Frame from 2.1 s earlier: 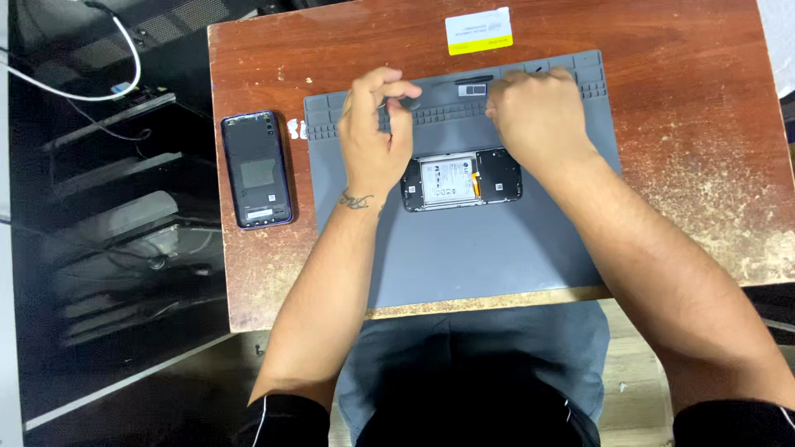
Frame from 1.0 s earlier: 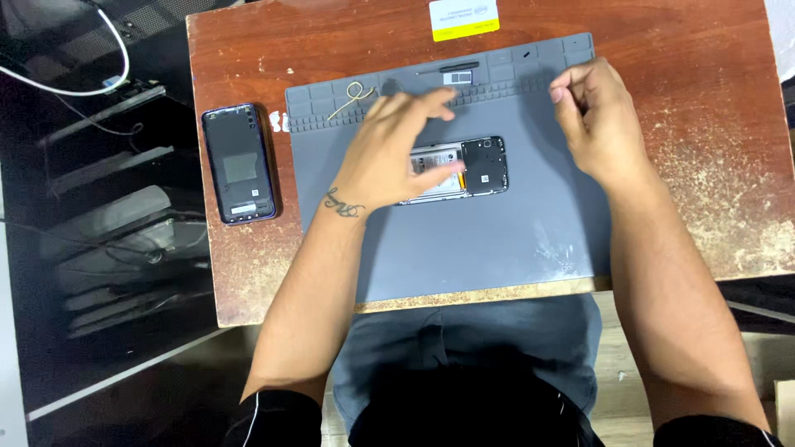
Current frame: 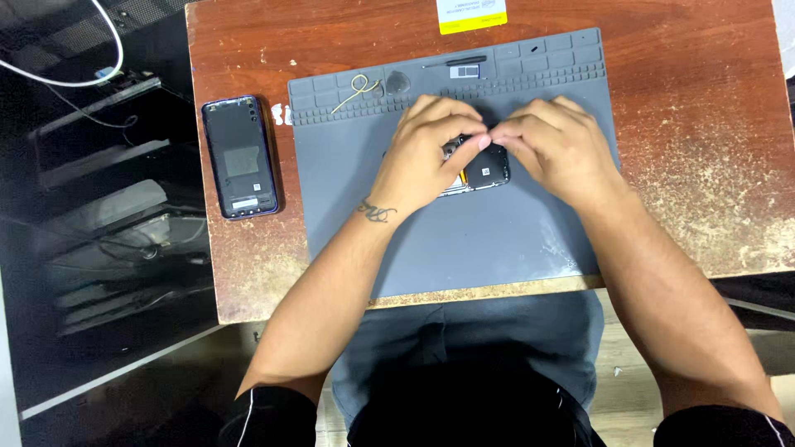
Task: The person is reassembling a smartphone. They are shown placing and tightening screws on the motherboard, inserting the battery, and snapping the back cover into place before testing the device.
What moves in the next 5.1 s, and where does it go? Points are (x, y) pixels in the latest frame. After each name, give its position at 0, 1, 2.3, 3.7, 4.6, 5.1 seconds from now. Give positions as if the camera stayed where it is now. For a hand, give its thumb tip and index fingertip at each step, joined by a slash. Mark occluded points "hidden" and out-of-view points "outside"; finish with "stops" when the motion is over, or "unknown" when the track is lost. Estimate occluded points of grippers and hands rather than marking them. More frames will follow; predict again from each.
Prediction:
small black screwdriver: (458, 62) (458, 62) (458, 62) (456, 62) (532, 82) (515, 123)
left hand: (484, 141)/(485, 134) (486, 129)/(489, 135) (448, 106)/(442, 111) (399, 106)/(411, 63) (322, 74)/(311, 26) (500, 144)/(503, 131)
right hand: (496, 134)/(499, 133) (499, 125)/(502, 129) (510, 141)/(520, 157) (486, 59)/(483, 46) (541, 84)/(551, 71) (507, 126)/(525, 113)

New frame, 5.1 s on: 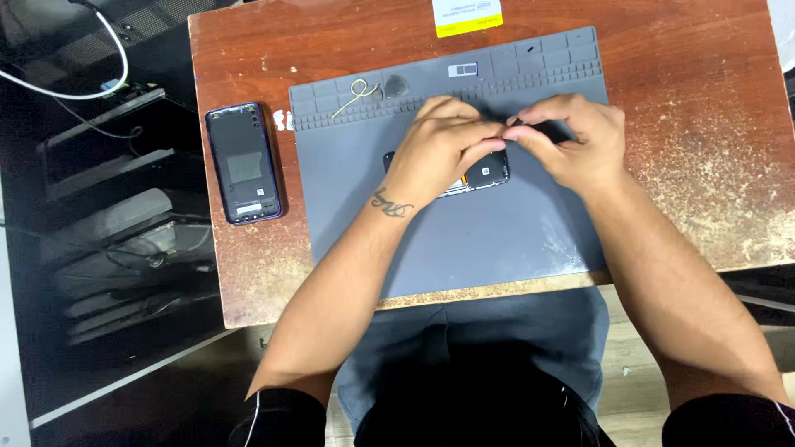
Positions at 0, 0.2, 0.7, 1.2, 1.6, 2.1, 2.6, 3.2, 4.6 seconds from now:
small black screwdriver: (513, 123) (509, 126) (507, 129) (506, 129) (505, 129) (499, 135) stops
right hand: (506, 127)/(523, 114) (501, 128)/(518, 119) (499, 132)/(513, 124) (500, 133)/(514, 126) (498, 132)/(510, 125) (496, 137)/(501, 133) (498, 132)/(498, 135) (490, 136)/(500, 137) (500, 129)/(505, 135)

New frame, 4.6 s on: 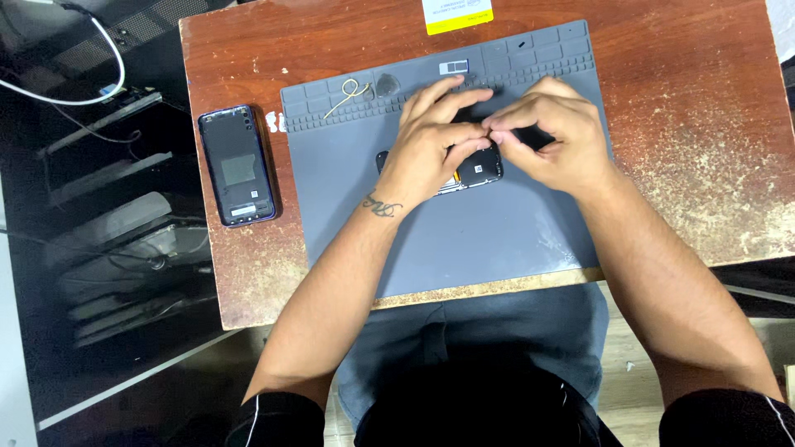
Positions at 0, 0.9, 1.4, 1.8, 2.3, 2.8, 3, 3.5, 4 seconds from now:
small black screwdriver: (488, 132) (486, 133) (556, 78) (581, 23) (567, 34) (517, 59) (481, 57) (439, 72) (439, 83)
left hand: (486, 139)/(493, 138) (491, 141)/(491, 142) (436, 100)/(437, 76) (383, 73)/(398, 100) (387, 75)/(400, 105) (376, 86)/(394, 126) (376, 86)/(391, 127) (373, 84)/(389, 124) (376, 78)/(395, 117)
right hand: (490, 126)/(496, 131) (485, 138)/(497, 135) (570, 58)/(588, 51) (599, 36)/(620, 39) (586, 44)/(593, 36) (544, 56)/(543, 51) (501, 50)/(502, 47) (456, 69)/(457, 60) (472, 87)/(474, 84)

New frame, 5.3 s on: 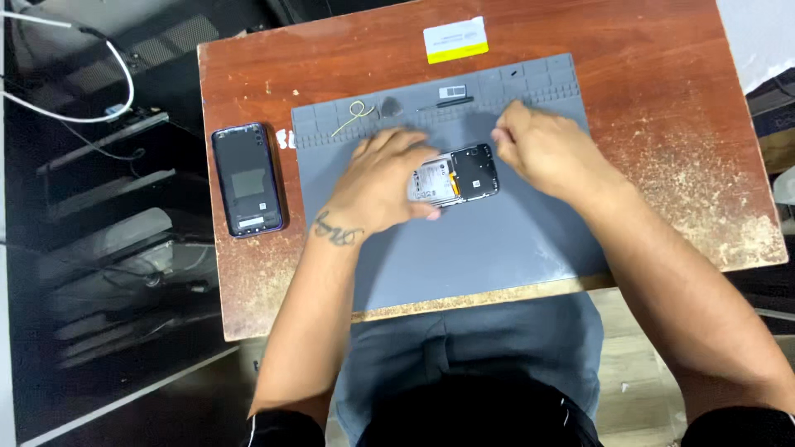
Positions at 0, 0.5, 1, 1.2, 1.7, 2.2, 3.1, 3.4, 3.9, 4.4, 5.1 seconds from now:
left hand: (429, 215)/(438, 158) (403, 205)/(409, 159) (396, 185)/(375, 159) (397, 168)/(384, 148) (425, 154)/(421, 140) (473, 150)/(479, 144) (460, 153)/(465, 148) (467, 165)/(463, 159) (449, 156)/(441, 159) (432, 149)/(432, 151) (455, 175)/(448, 176)
right hand: (499, 137)/(512, 136) (496, 154)/(502, 148) (506, 173)/(513, 168) (504, 187)/(512, 184) (501, 187)/(505, 191) (484, 144)/(479, 157) (473, 152)/(467, 146) (474, 162)/(469, 157) (493, 193)/(496, 192) (486, 193)/(488, 195) (496, 196)/(488, 195)

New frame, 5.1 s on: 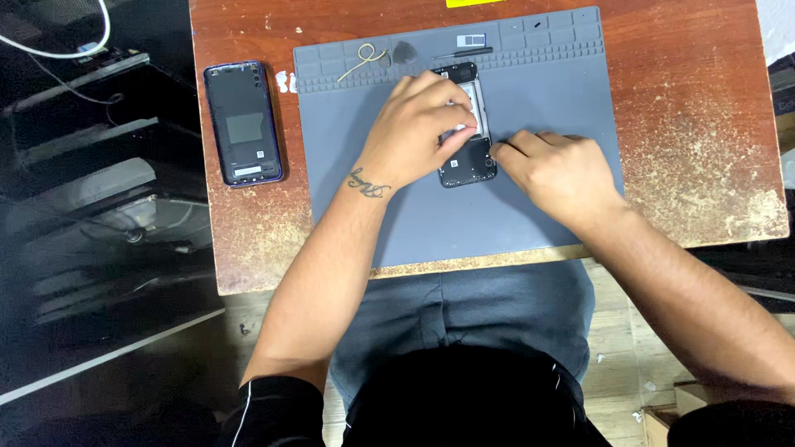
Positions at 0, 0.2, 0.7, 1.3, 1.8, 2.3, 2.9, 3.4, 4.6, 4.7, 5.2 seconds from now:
left hand: (473, 126)/(466, 128) (473, 127)/(468, 130) (474, 126)/(469, 129) (477, 144)/(476, 144) (480, 153)/(481, 148) (479, 148)/(477, 144) (482, 148)/(481, 143) (491, 128)/(493, 129) (473, 101)/(474, 98) stops
right hand: (512, 154)/(503, 153) (512, 155)/(498, 153) (510, 158)/(498, 154) (506, 160)/(504, 161) (502, 156)/(502, 156) (502, 164)/(507, 158) (506, 151)/(514, 149) (507, 124)/(505, 128) (501, 149)/(510, 154) (500, 154)/(504, 155) (520, 151)/(514, 153)

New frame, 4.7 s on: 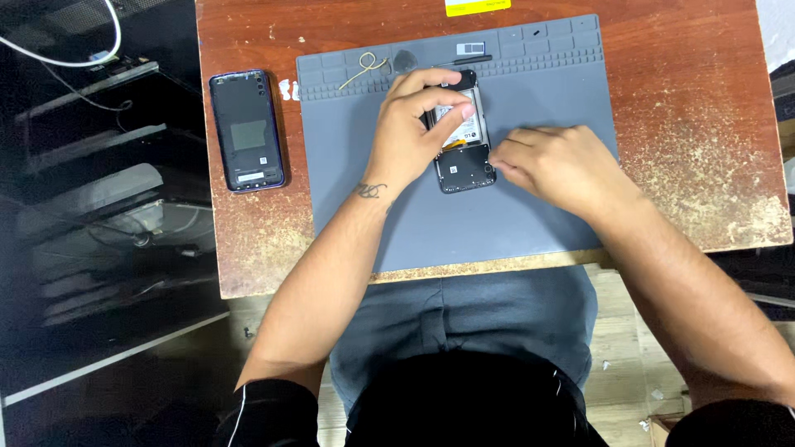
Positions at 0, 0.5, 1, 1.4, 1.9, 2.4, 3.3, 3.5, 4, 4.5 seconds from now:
small black screwdriver: (465, 61) (465, 61) (465, 61) (465, 61) (465, 61) (465, 61) (506, 89) (507, 121) (514, 131) (509, 135)
left hand: (468, 107)/(469, 104) (469, 109)/(470, 106) (469, 110)/(470, 107) (470, 109)/(469, 107) (470, 109)/(469, 106) (449, 86)/(454, 97) (475, 111)/(471, 80) (498, 136)/(498, 123) (499, 151)/(505, 144) (499, 157)/(505, 150)
right hand: (497, 161)/(502, 162) (518, 158)/(512, 161) (515, 163)/(513, 170) (519, 165)/(511, 173) (503, 161)/(501, 161) (514, 93)/(511, 86) (524, 87)/(519, 81) (515, 122)/(516, 111) (503, 137)/(514, 125) (497, 140)/(509, 133)

